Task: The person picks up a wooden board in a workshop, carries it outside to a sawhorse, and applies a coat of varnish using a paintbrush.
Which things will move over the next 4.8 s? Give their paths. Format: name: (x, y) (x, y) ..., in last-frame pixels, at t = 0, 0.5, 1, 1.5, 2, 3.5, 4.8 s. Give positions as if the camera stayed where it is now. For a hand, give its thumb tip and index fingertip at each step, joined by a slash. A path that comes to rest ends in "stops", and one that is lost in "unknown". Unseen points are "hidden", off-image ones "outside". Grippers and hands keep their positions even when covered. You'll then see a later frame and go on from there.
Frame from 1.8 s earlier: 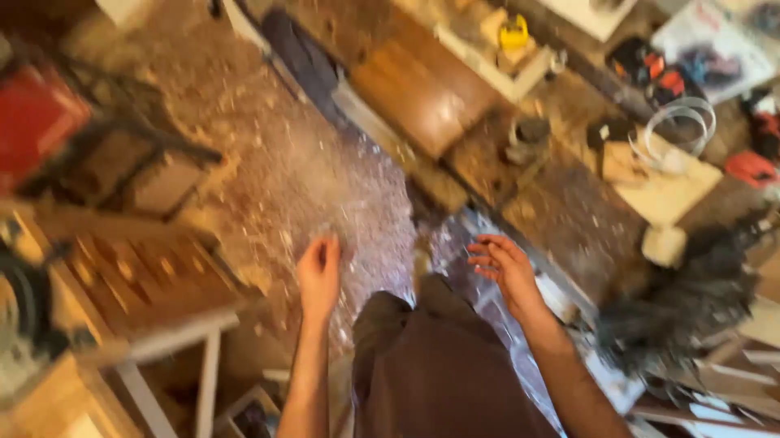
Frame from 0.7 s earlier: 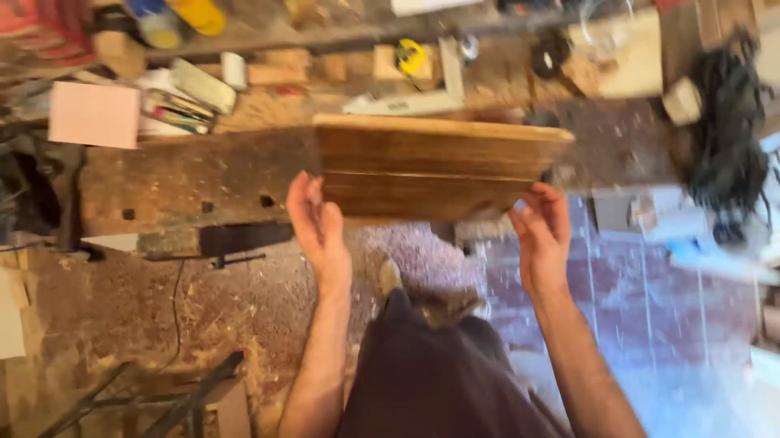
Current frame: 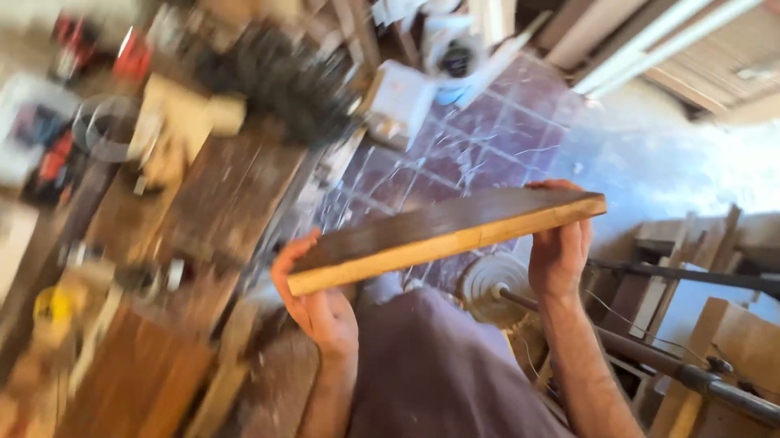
brown wooden board: (445, 234) outside outside outside outside outside outside
left hand: (316, 282)/(305, 248) outside outside outside outside outside outside
right hand: (565, 212)/(551, 188) outside outside outside outside outside outside

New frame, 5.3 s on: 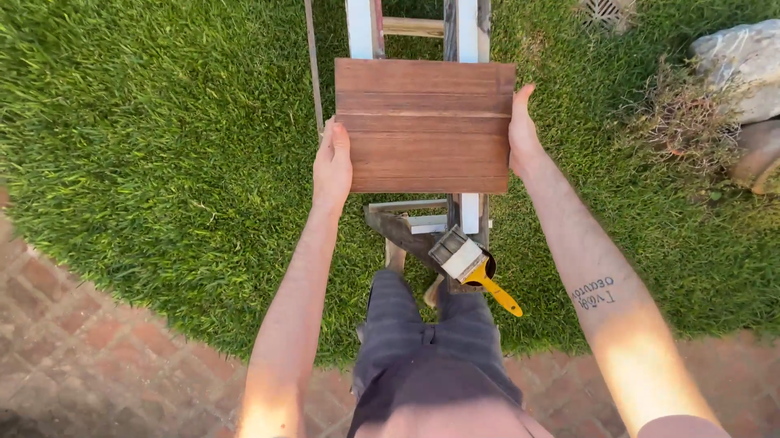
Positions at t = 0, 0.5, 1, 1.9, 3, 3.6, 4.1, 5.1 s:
brown wooden board: (423, 127) (434, 146) stops
yellow-handled paintbrush: (473, 269) (473, 269) (473, 269) (472, 292) (473, 288) (454, 302) (445, 288) (382, 239)
left hand: (335, 122)/(333, 115) (382, 318)/(366, 293) (513, 316)/(528, 299) (518, 333)/(516, 321) (494, 309)/(488, 303) (442, 354)/(444, 346) (426, 328)/(435, 318) (368, 278)/(385, 272)
right hand: (529, 83)/(497, 84) (562, 144)/(582, 118) (608, 259)/(594, 240) (575, 269)/(567, 246) (571, 260)/(568, 236) (583, 268)/(581, 245) (600, 266)/(597, 241) (588, 225)/(586, 205)

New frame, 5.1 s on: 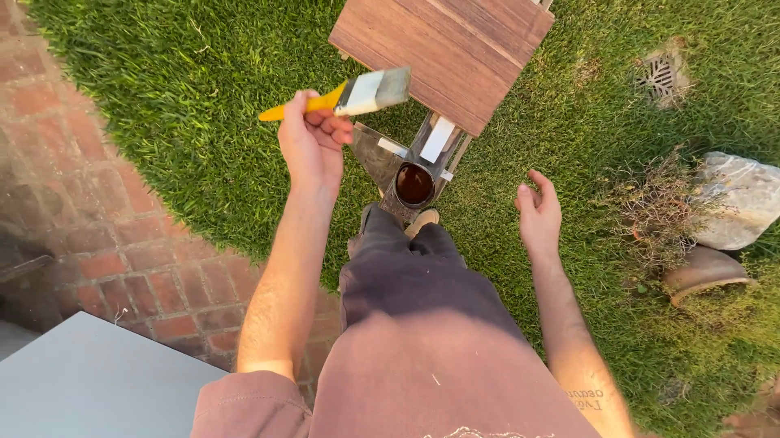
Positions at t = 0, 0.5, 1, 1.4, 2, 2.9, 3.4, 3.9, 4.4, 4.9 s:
brown wooden board: (444, 46) (447, 38) (465, 8) outside outside outside outside outside outside outside
yellow-handled paintbrush: (341, 99) (342, 20) outside outside outside outside outside outside outside outside
left hand: (303, 92)/(322, 100) (330, 16)/(333, 17) outside outside outside outside outside unknown
right hand: (524, 187)/(533, 173) (495, 85)/(527, 36) (499, 76)/(535, 19) (506, 64)/(540, 6) (498, 75)/(530, 8) (498, 73)/(532, 13) (498, 72)/(533, 13) (497, 73)/(533, 15) (494, 74)/(530, 15) (491, 78)/(527, 18)

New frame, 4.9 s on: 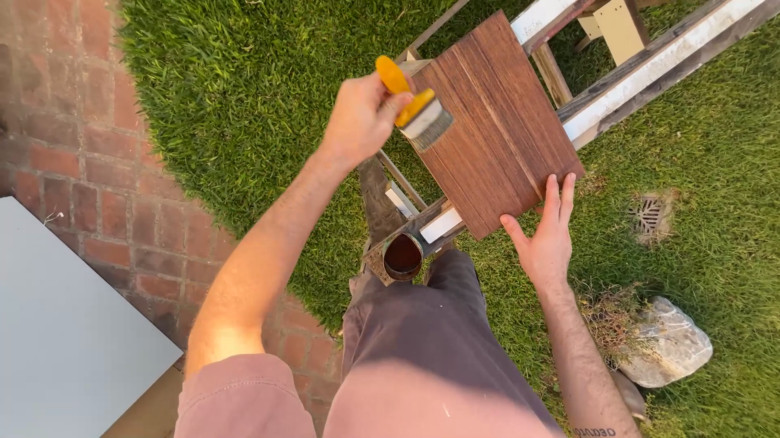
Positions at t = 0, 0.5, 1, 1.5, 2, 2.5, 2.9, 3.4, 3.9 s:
brown wooden board: (485, 124) (475, 128) (483, 143) (484, 174) (494, 188) (488, 188) (488, 181) (491, 194) (491, 194)
yellow-handled paintbrush: (414, 106) (468, 219) (403, 97) (387, 311) (385, 327) (366, 340) (366, 335) (361, 342) (386, 310)
left hand: (404, 91)/(409, 90) (473, 231)/(481, 219) (400, 112)/(407, 96) (381, 313)/(380, 305) (378, 337)/(378, 324) (357, 345)/(358, 338) (356, 341)/(357, 332) (351, 347)/(352, 337) (381, 315)/(378, 305)
right hand: (501, 212)/(553, 174) (532, 209)/(547, 175) (536, 216)/(548, 178) (534, 223)/(549, 187) (516, 220)/(517, 187) (548, 207)/(553, 199) (577, 215)/(559, 200) (567, 234)/(548, 198) (565, 276)/(560, 259)

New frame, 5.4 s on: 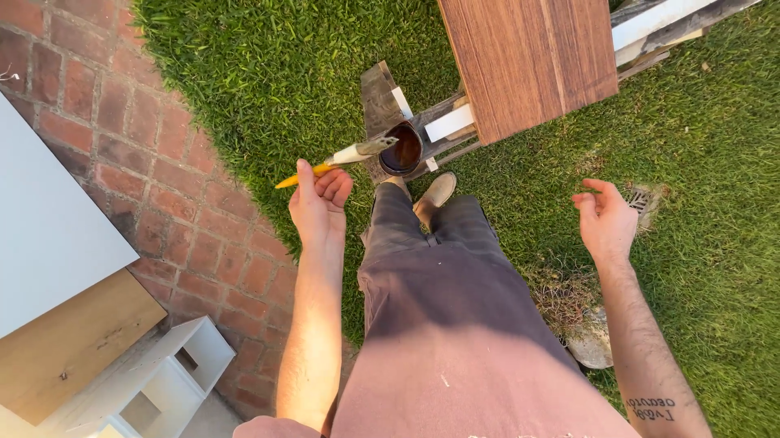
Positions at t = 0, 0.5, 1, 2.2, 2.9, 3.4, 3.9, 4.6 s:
brown wooden board: (530, 58) (530, 58) (584, 32) (612, 55) (609, 55) (619, 45) (626, 34) (595, 33)
yellow-handled paintbrush: (338, 161) (426, 176) (536, 167) (579, 144) (616, 114) (597, 128) (682, 104) (445, 173)
left hand: (303, 164)/(329, 170) (393, 183)/(397, 178) (531, 172)/(530, 171) (579, 150)/(573, 145) (650, 123)/(641, 116) (598, 139)/(593, 132) (698, 122)/(695, 108) (446, 180)/(447, 173)
right hand: (590, 198)/(586, 186) (688, 68)/(680, 55) (636, 15)/outside (636, 24)/(642, 11) (631, 23)/(634, 12) (631, 26)/(635, 15) (636, 24)/(638, 14) (625, 29)/(626, 15)

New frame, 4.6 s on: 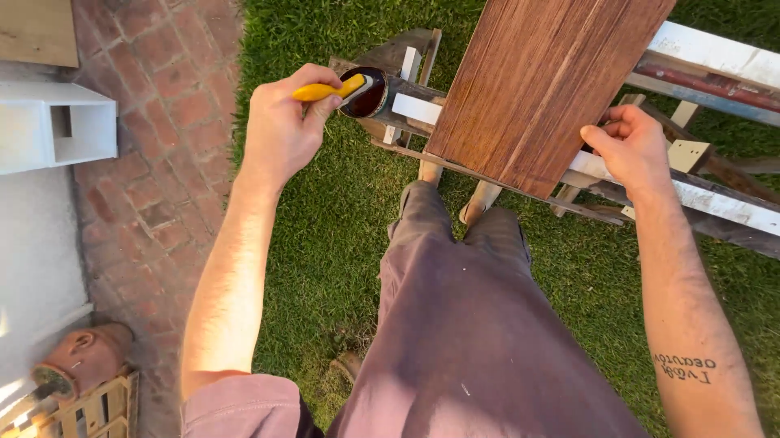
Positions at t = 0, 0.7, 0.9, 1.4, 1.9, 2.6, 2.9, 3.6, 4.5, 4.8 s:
brown wooden board: (542, 85) (531, 72) (533, 68) (585, 57) (632, 92) (673, 92) (681, 112) (686, 115) (671, 103) (647, 105)
yellow-handled paintbrush: (341, 90) (343, 74) (320, 67) (506, 59) (589, 91) (678, 124) (759, 55) (615, 229) (611, 161) outside
left hand: (340, 98)/(342, 90) (338, 84)/(342, 73) (311, 67)/(315, 61) (505, 47)/(507, 48) unknown
right hand: (586, 130)/(597, 121) (585, 128)/(609, 114) (589, 126)/(614, 114) (607, 173)/(618, 164) (574, 202)/(575, 193) (583, 200)/(577, 190) (585, 198)/(580, 191) (609, 216)/(579, 191) (589, 206)/(582, 191) (573, 199)/(572, 189)

